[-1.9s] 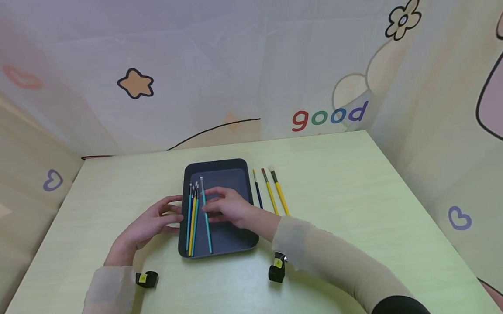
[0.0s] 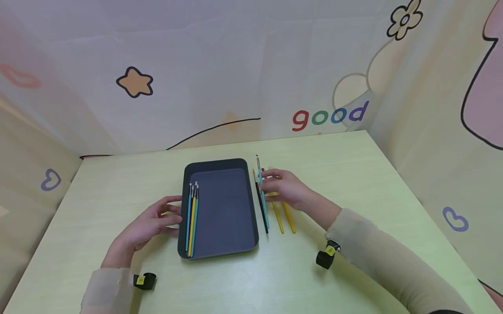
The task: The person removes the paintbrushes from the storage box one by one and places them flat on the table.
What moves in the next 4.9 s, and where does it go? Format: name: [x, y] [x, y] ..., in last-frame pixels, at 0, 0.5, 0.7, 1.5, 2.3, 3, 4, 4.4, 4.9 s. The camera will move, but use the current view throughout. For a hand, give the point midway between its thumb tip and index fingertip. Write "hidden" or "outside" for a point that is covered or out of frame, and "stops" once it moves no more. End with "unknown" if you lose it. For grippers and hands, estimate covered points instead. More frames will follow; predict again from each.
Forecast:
thin teal paintbrush: [263, 192] [281, 190] [284, 191] [293, 193] stops
right hand: [263, 179] [279, 177] [282, 178] [291, 181] [291, 184] [291, 182] [249, 187] [238, 189] [224, 192]

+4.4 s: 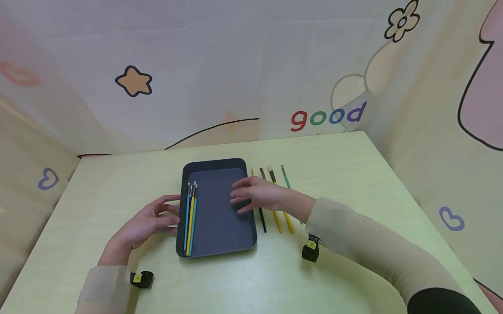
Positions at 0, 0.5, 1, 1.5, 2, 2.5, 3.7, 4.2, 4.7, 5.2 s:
teal paintbrush with white tip: [193, 219] [193, 219] [193, 219] [190, 220] [190, 220] [189, 218] [206, 212] [221, 209] [236, 202] [253, 196]
right hand: [237, 188] [222, 191] [210, 193] [200, 200] [198, 205] [193, 210] [210, 200] [225, 197] [238, 191] [253, 186]

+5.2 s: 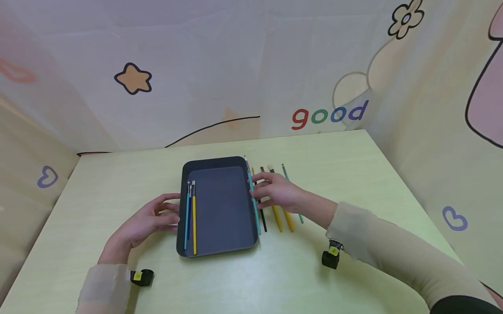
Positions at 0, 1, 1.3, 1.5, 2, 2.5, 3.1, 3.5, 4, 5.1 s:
teal paintbrush with white tip: [253, 195] [287, 190] [291, 190] [295, 190] [302, 189] [306, 191] stops
right hand: [254, 185] [285, 180] [290, 180] [293, 181] [300, 181] [302, 184] [303, 184] [303, 182] [291, 176] [247, 182]

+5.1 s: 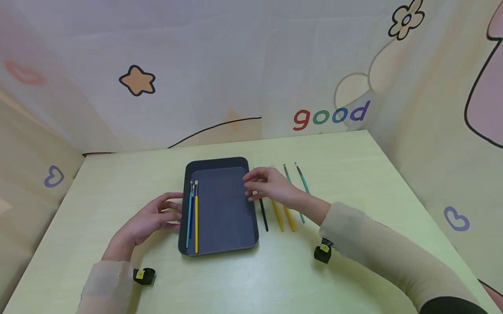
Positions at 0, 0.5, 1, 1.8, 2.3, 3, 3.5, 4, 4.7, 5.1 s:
yellow paintbrush with white bristles: [196, 216] [196, 216] [196, 216] [193, 217] [189, 217] [188, 215] [185, 214] [188, 212] [192, 214] [198, 214]
right hand: [248, 182] [232, 193] [219, 196] [207, 191] [204, 191] [197, 208] [192, 209] [194, 207] [197, 209] [203, 208]

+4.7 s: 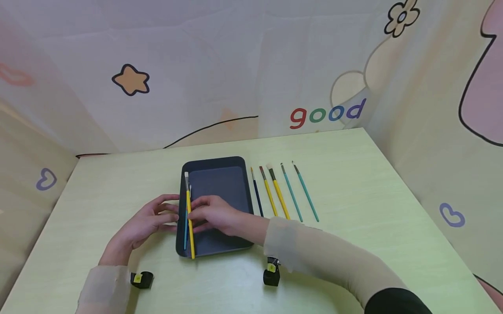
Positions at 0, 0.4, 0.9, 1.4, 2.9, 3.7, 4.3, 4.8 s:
yellow paintbrush with white bristles: [189, 215] [195, 215] [209, 212] [223, 209] [283, 190] [310, 185] [313, 186] [316, 187]
right hand: [194, 210] [200, 209] [213, 207] [226, 205] [281, 184] [305, 179] [309, 183] [313, 184]

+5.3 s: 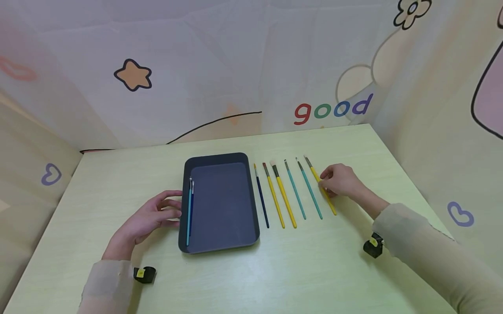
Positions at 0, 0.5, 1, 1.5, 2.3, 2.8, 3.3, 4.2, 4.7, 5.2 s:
right hand: [318, 180] [318, 181] [316, 175] [290, 167] [253, 172] [233, 182] [218, 192] [203, 195] [198, 202] [193, 204]

